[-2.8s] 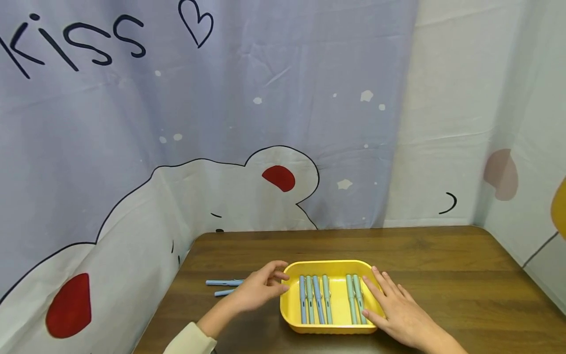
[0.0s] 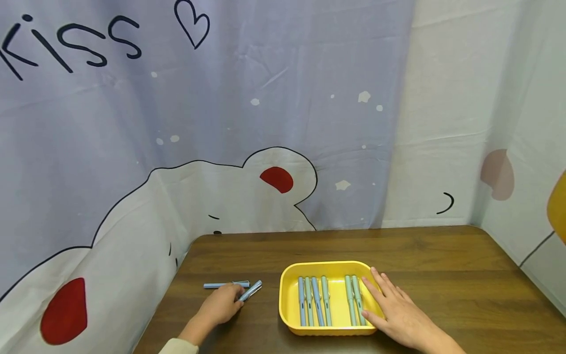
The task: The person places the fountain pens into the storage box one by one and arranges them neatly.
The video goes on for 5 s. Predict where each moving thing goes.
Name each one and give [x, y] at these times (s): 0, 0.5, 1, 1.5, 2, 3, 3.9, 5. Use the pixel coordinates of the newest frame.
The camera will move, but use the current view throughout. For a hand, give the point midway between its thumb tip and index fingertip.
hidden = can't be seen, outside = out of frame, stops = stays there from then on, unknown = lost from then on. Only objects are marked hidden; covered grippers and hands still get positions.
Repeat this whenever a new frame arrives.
blue fountain pen: [245, 296] [246, 297] [255, 296] [261, 293] [276, 296] [302, 293] [322, 291] [338, 297]
left hand: [242, 299] [246, 294] [256, 290] [262, 283] [278, 286] [302, 286] [321, 281] [337, 290]

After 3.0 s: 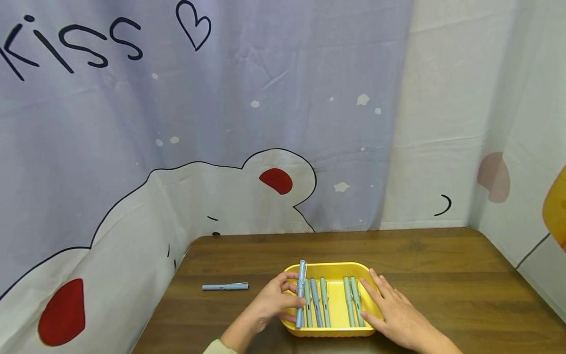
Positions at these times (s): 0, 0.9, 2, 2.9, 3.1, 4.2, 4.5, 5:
blue fountain pen: [301, 294] [321, 292] [336, 298] [342, 300] stops
left hand: [301, 287] [320, 282] [335, 292] [340, 297] [342, 304] [325, 287] [307, 284] [274, 279]

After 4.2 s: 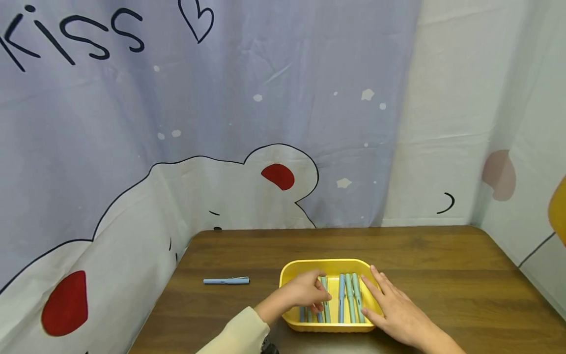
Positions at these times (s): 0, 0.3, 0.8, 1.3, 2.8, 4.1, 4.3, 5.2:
blue fountain pen: [226, 281] [226, 281] [226, 281] [226, 281] [229, 281] [250, 273] [255, 274] [288, 279]
left hand: [325, 284] [308, 281] [275, 275] [243, 276] [227, 281] [253, 269] [258, 270] [288, 274]

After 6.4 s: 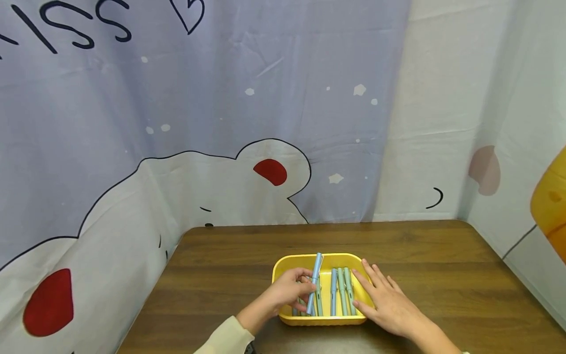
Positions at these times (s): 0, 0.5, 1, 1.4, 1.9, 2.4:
blue fountain pen: [314, 283] [322, 288] [324, 291] stops
left hand: [314, 280] [321, 286] [322, 291] stops

